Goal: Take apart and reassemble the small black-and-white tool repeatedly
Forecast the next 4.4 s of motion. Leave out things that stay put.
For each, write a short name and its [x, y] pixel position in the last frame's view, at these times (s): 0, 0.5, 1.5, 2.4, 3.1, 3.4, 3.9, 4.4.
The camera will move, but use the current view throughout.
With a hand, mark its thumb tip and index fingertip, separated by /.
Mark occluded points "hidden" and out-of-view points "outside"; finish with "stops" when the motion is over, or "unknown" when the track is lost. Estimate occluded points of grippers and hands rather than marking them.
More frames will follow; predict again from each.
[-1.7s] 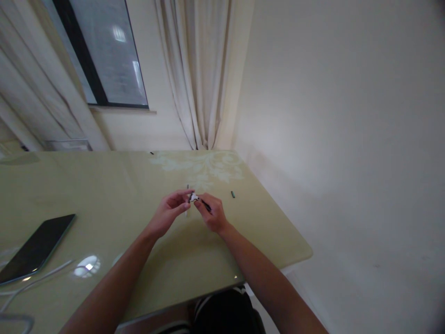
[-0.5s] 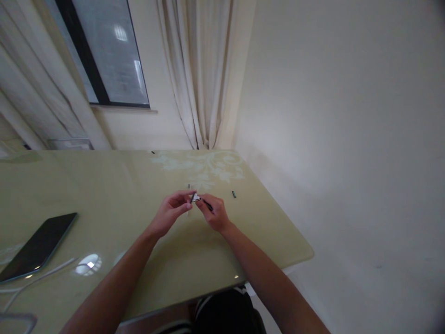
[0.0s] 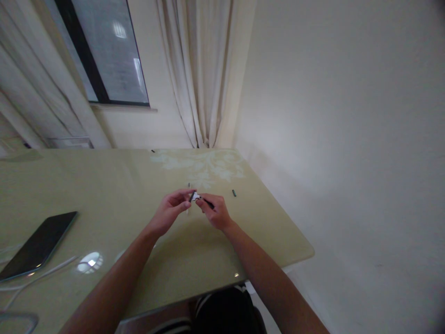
black and silver razor handle: [205, 201] [205, 201] [203, 205] [205, 207] [214, 199] [214, 205] [215, 205] [213, 208]
razor blade cartridge: [192, 197] [192, 197] [190, 199] [196, 206] [199, 204] [199, 201] stops
left hand: [192, 203]/[194, 191] [192, 204]/[193, 191] [191, 206]/[191, 193] [195, 215]/[195, 197] [197, 212]/[197, 195] [198, 206]/[201, 204] [195, 201]/[196, 206] [199, 203]/[200, 198]

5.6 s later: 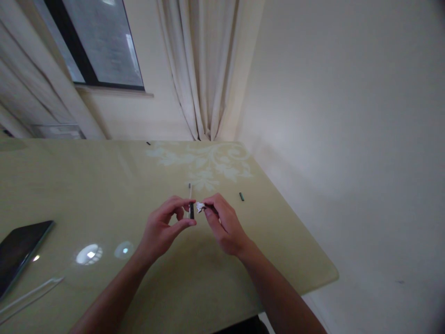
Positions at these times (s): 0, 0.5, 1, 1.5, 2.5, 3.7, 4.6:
black and silver razor handle: [209, 209] [208, 211] [207, 211] [204, 211] [215, 196] [248, 190] hidden
razor blade cartridge: [192, 212] [192, 210] [191, 210] [191, 209] [202, 188] hidden hidden
left hand: [195, 219]/[194, 201] [195, 217]/[195, 198] [195, 218]/[194, 199] [196, 216]/[196, 200] [175, 192]/[178, 193] [192, 204]/[187, 214] [236, 197]/[234, 194]
right hand: [207, 211]/[200, 209] [205, 212]/[197, 209] [204, 212]/[194, 206] [202, 213]/[192, 208] [208, 197]/[206, 192] [244, 184]/[242, 189] unknown

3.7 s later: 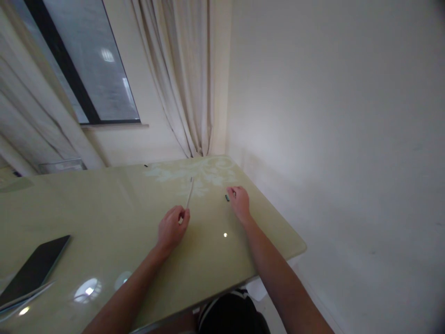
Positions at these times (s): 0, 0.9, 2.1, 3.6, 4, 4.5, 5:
razor blade cartridge: [227, 198] [223, 198] [200, 215] [187, 209] stops
white toothbrush with dark bristles: [188, 199] hidden [205, 204] [202, 206] stops
left hand: [186, 211]/[182, 220] [226, 201]/[224, 199] [199, 216]/[197, 215] [193, 212]/[188, 206] stops

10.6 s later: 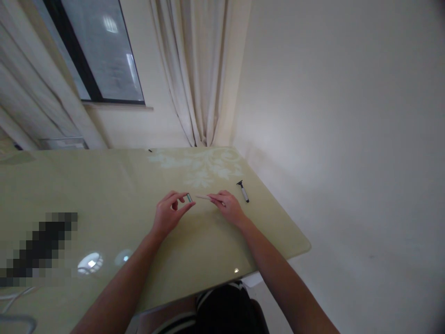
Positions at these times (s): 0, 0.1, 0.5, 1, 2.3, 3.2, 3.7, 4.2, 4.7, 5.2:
white toothbrush with dark bristles: [209, 199] [209, 199] [210, 200] [202, 204] [207, 199] [204, 204] [205, 203] [202, 204] [204, 202] [205, 201]
right hand: [208, 201]/[205, 197] [209, 201]/[205, 197] [207, 203]/[205, 198] [193, 219]/[200, 202] [206, 199]/[205, 205] stops

